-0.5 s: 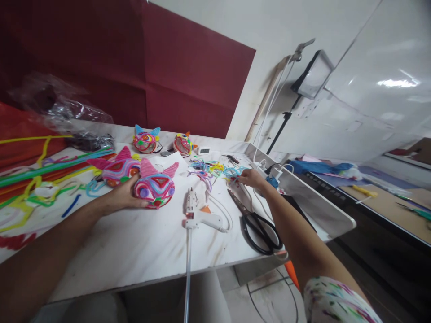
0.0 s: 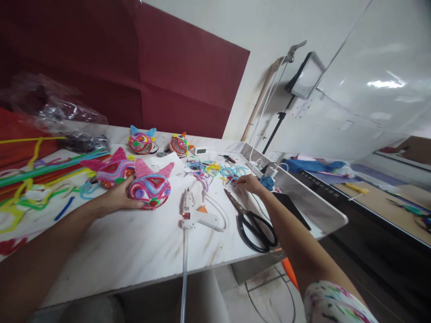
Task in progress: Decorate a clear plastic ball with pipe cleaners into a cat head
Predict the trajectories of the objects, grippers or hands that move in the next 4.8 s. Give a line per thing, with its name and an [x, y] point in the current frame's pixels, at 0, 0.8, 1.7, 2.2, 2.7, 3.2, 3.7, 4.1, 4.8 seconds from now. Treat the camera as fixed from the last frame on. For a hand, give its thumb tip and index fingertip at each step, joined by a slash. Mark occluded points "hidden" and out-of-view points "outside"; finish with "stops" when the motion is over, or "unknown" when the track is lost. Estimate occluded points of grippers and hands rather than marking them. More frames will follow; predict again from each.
right hand: [238, 186]/[236, 187] [228, 187]/[226, 190] [235, 188]/[236, 187] [235, 184]/[237, 184] [229, 183]/[230, 179] [218, 185]/[219, 184] [213, 187]/[211, 190] [199, 177]/[202, 182] [179, 195]/[182, 193]

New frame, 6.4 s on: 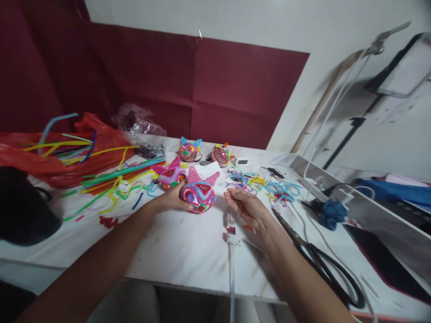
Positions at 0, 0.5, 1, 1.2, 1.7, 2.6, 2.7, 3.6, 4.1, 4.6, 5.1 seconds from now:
pink pipe-cleaner cat head: [199, 195] [202, 196] [194, 201] [184, 204] [172, 201] stops
left hand: [195, 210]/[192, 181] [196, 211]/[189, 178] [190, 217]/[183, 183] [179, 221]/[174, 185] [169, 216]/[164, 187] [166, 219]/[158, 182] [166, 218]/[158, 182] [166, 213]/[158, 184] [165, 213]/[157, 183] [162, 210]/[155, 181] [162, 209]/[154, 182]

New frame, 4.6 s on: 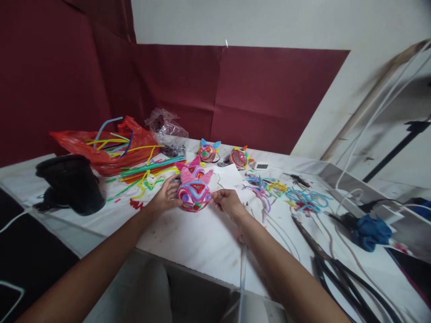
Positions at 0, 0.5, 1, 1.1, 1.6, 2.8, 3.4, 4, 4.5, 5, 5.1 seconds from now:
left hand: [182, 201]/[178, 176] [182, 200]/[176, 177] [172, 184]/[166, 176] [166, 179]/[162, 177] [205, 200]/[204, 201] [224, 212]/[220, 220] [222, 214]/[219, 222] [220, 215]/[218, 220] [223, 216]/[222, 222] [219, 218]/[218, 222] [219, 218]/[218, 222]
right hand: [213, 199]/[212, 198] [213, 199]/[213, 199] [216, 196]/[219, 197] [219, 195]/[221, 195] [225, 198]/[228, 195] [225, 213]/[220, 216] [226, 216]/[217, 217] [226, 217]/[219, 217] [228, 216]/[222, 217] [224, 215]/[220, 219] [223, 215]/[220, 218]

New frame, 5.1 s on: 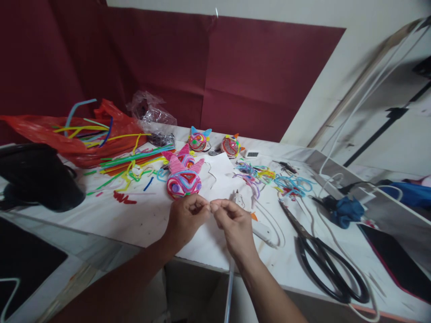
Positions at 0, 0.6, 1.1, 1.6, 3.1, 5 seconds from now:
right hand: [211, 204]/[209, 207] [213, 202]/[212, 206] [211, 205]/[211, 208] [213, 206]/[211, 210] [216, 211]/[208, 212] [213, 194]/[211, 201]

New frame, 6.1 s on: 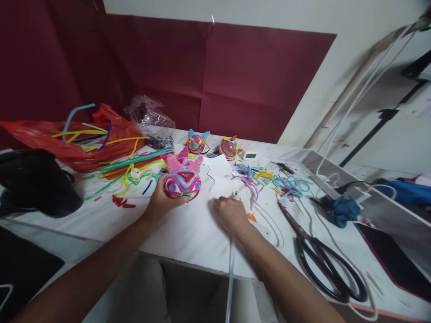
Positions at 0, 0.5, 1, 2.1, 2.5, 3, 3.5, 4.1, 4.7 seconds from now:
pink pipe-cleaner cat head: hidden [197, 168] hidden [204, 169] stops
right hand: [219, 205]/[217, 208] [222, 202]/[219, 204] [240, 194]/[231, 186] [200, 223]/[195, 214] [197, 221]/[197, 209] [239, 231]/[234, 233] [255, 245]/[255, 255] [248, 237]/[249, 248] [259, 236]/[246, 216]

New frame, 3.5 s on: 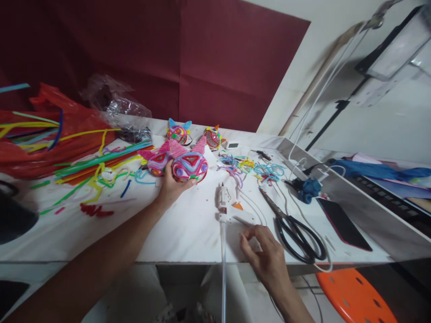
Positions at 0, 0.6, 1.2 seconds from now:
right hand: [244, 234]/[245, 243] [238, 229]/[240, 239] [245, 223]/[233, 206]

